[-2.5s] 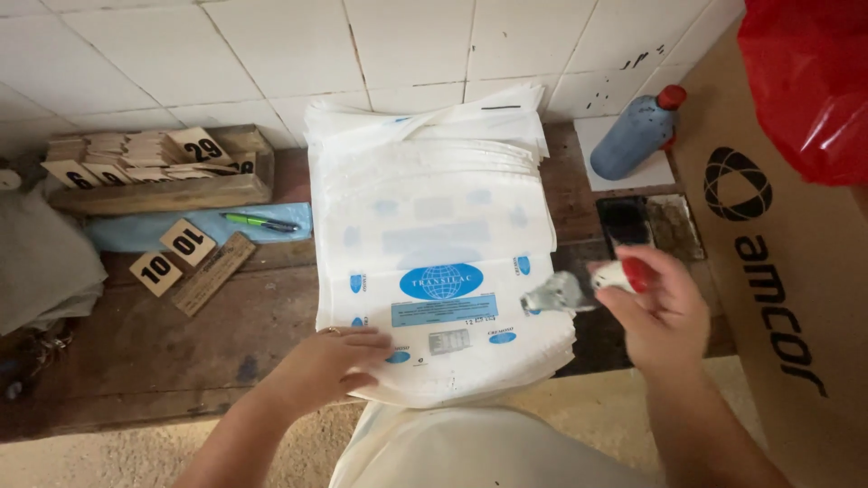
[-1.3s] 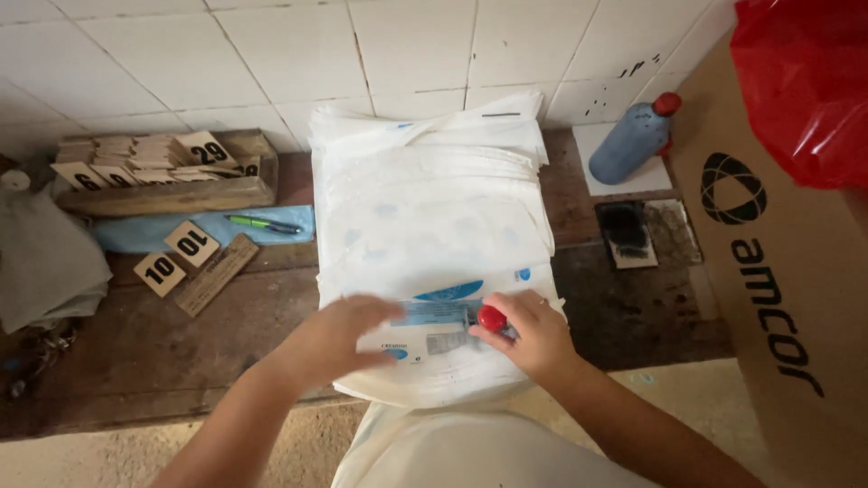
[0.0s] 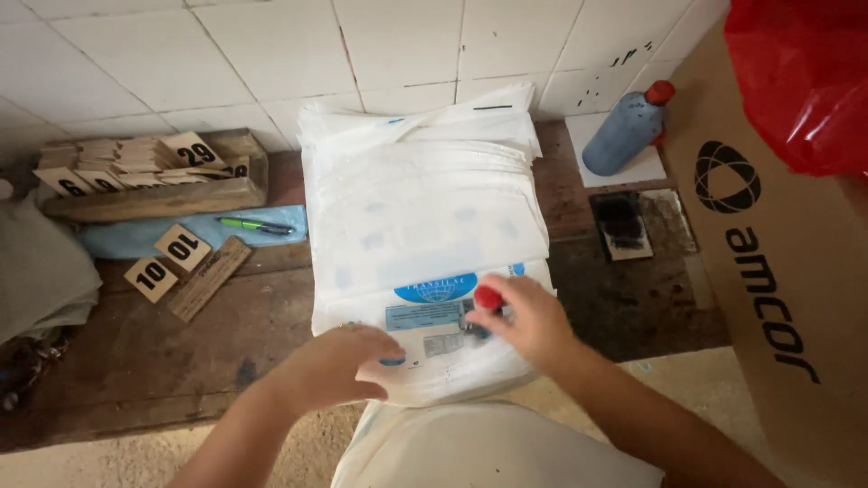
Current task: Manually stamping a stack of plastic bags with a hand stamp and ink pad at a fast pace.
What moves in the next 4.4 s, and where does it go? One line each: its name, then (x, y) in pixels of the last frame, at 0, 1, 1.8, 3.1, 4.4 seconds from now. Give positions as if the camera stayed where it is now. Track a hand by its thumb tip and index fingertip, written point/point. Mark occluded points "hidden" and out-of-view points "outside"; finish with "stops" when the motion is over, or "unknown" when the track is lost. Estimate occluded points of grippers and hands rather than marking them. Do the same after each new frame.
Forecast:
hand stamp with red knob: (481, 308) (636, 198) (487, 304) (536, 271) (517, 262)
left hand: (383, 395)/(404, 357) (351, 252)/(332, 214) (365, 379)/(383, 360) (363, 359)/(377, 349) (358, 378)/(371, 356)
right hand: (470, 322)/(479, 303) (625, 197)/(653, 170) (480, 316)/(486, 291) (542, 270)/(558, 233) (520, 265)/(541, 228)

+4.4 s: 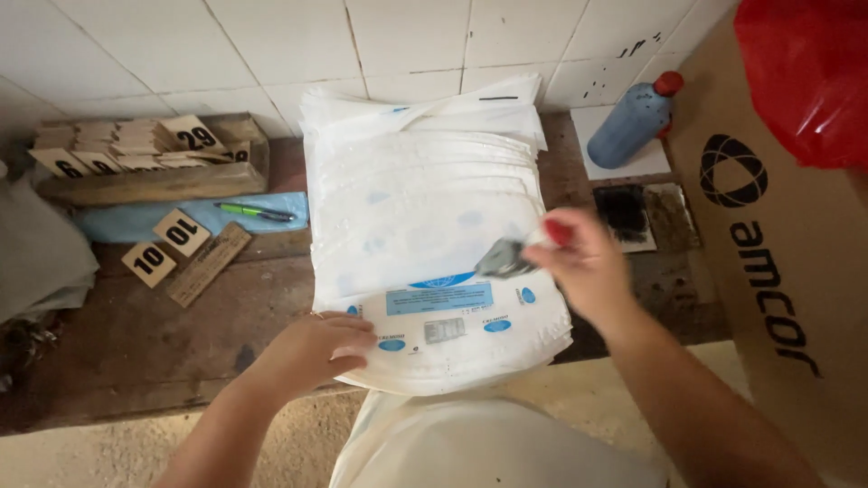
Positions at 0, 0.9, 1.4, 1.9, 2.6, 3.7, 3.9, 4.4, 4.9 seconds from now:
hand stamp with red knob: (523, 249) (638, 189) (658, 170) (482, 285) (604, 273) (522, 284) (492, 287) (513, 262) (598, 272)
left hand: (361, 364)/(374, 343) (329, 232)/(309, 213) (464, 328)/(474, 297) (460, 328)/(443, 281) (373, 348)/(389, 344) (467, 326)/(456, 263) (469, 323)/(453, 252) (448, 346)/(450, 296) (403, 367)/(409, 338)
right hand: (526, 253)/(549, 215) (638, 189)/(655, 166) (663, 167)/(688, 147) (476, 295)/(484, 264) (626, 277)/(645, 244) (521, 294)/(542, 254) (487, 294)/(499, 261) (515, 273)/(527, 237) (612, 276)/(633, 241)

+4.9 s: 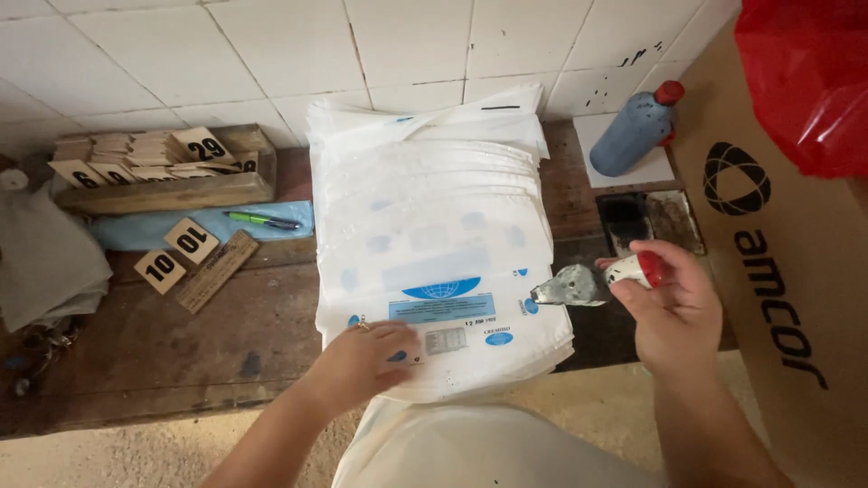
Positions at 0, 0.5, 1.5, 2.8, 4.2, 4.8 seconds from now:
hand stamp with red knob: (599, 279) (625, 294) (501, 281) (521, 287) (670, 192) (643, 192)
left hand: (407, 372)/(413, 343) (404, 351)/(405, 355) (460, 327)/(462, 311) (402, 240)/(415, 222) (443, 382)/(443, 338) (381, 220)/(371, 196)
right hand: (614, 284)/(635, 249) (641, 298)/(664, 266) (494, 290)/(512, 257) (519, 299)/(543, 261) (671, 191)/(695, 164) (635, 190)/(661, 166)

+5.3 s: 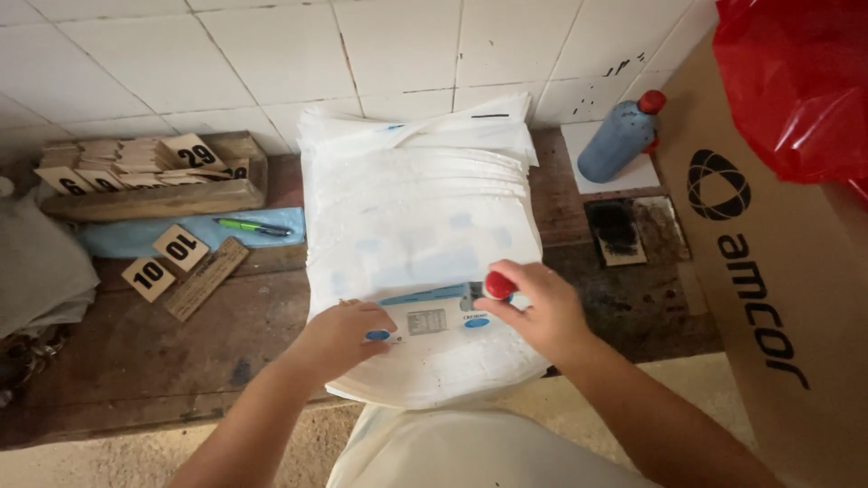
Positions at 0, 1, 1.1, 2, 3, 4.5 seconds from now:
hand stamp with red knob: (488, 290) (535, 291) (532, 292) (510, 259) (487, 295) (633, 199)
left hand: (389, 347)/(390, 332) (400, 322)/(400, 323) (401, 323)/(399, 323) (411, 329)/(403, 327) (407, 299)/(403, 301) (407, 368)/(415, 343)
right hand: (478, 303)/(490, 271) (546, 300)/(561, 256) (545, 300)/(560, 256) (518, 257)/(537, 224) (485, 304)/(502, 261) (631, 200)/(650, 174)

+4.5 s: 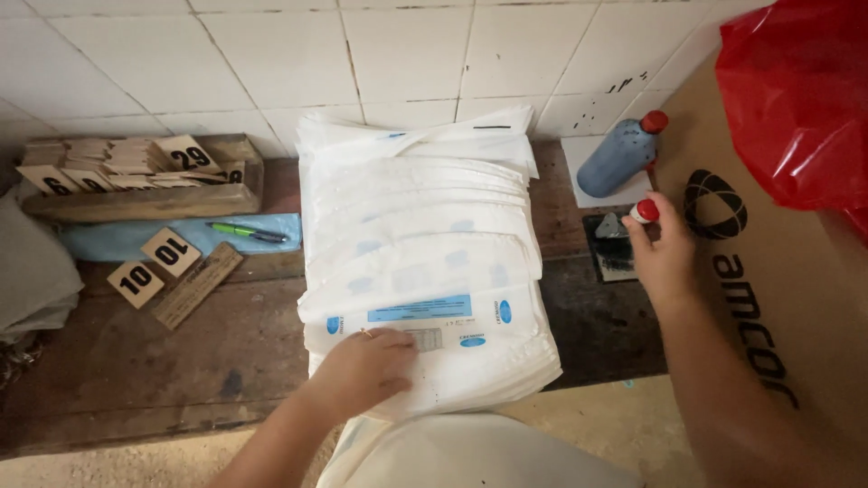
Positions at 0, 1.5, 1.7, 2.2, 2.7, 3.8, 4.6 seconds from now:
hand stamp with red knob: (629, 220) (531, 302) (481, 316) (509, 273) (474, 310) (625, 226) (487, 308)
left hand: (403, 384)/(411, 358) (411, 343)/(406, 340) (393, 275)/(385, 270) (408, 359)/(421, 345) (396, 269)/(391, 249) (415, 333)/(414, 345) (430, 328)/(426, 267)
right hand: (627, 221)/(645, 196) (539, 306)/(557, 262) (473, 327)/(484, 293) (512, 280)/(531, 244) (467, 325)/(476, 297) (627, 227)/(644, 199) (481, 323)/(492, 287)

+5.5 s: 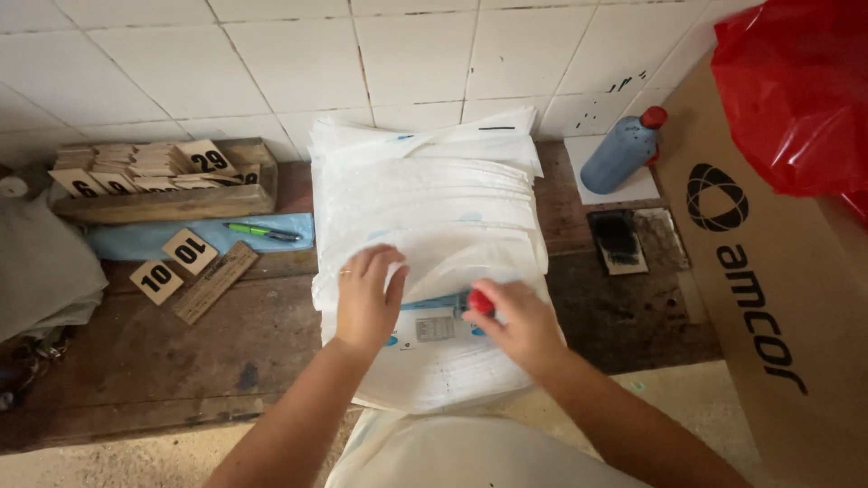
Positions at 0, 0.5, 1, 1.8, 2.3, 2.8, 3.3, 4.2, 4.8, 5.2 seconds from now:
hand stamp with red knob: (475, 304) (534, 265) (559, 288) (475, 289) (635, 201) (631, 214) (585, 237) (485, 312) (638, 195) (633, 212)
left hand: (404, 270)/(402, 261) (427, 369)/(438, 343) (433, 342)/(432, 336) (448, 315)/(447, 305) (420, 343)/(418, 341) (420, 277)/(412, 257) (413, 363)/(420, 316) (393, 290)/(393, 293) (410, 375)/(413, 361) (446, 385)/(447, 354)
right hand: (466, 315)/(473, 286) (547, 261)/(555, 234) (576, 289)/(590, 252) (464, 296)/(475, 266) (641, 198)/(666, 171) (628, 212)/(649, 186) (592, 236)/(612, 209) (481, 323)/(485, 296) (641, 199)/(661, 165) (637, 212)/(648, 186)

